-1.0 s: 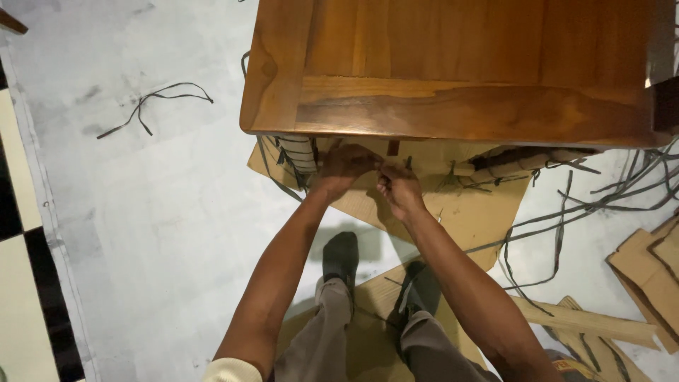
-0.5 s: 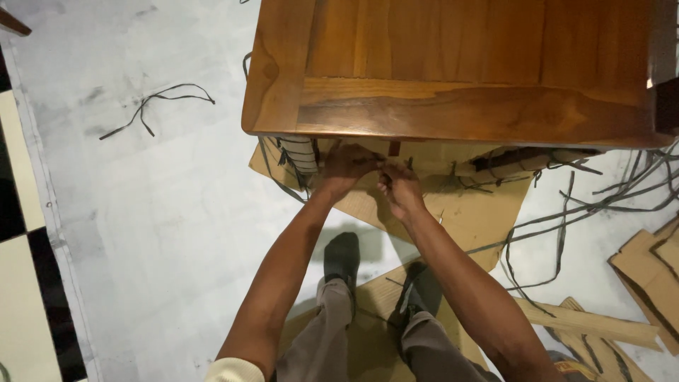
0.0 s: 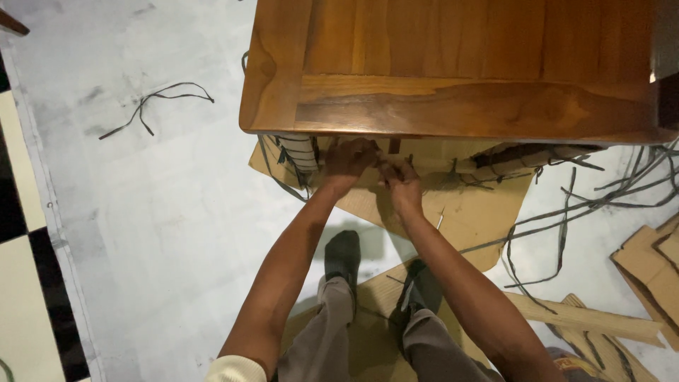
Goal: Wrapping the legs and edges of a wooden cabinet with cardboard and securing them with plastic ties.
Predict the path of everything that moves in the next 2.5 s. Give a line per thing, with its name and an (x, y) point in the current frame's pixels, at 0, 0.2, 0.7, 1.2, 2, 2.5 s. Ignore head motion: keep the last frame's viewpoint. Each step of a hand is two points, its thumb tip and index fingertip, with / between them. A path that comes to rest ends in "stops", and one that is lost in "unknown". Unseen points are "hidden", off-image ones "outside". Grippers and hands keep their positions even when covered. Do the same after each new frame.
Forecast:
left hand: (379, 154)/(376, 155) (376, 153)/(377, 153) (373, 147)/(369, 142) (373, 144)/(372, 143) (376, 155)/(374, 151) (373, 158)/(375, 155)
right hand: (385, 167)/(382, 167) (386, 173)/(387, 173) (388, 181)/(384, 180) (384, 182)/(383, 183) (381, 165)/(379, 160) (384, 166)/(384, 158)

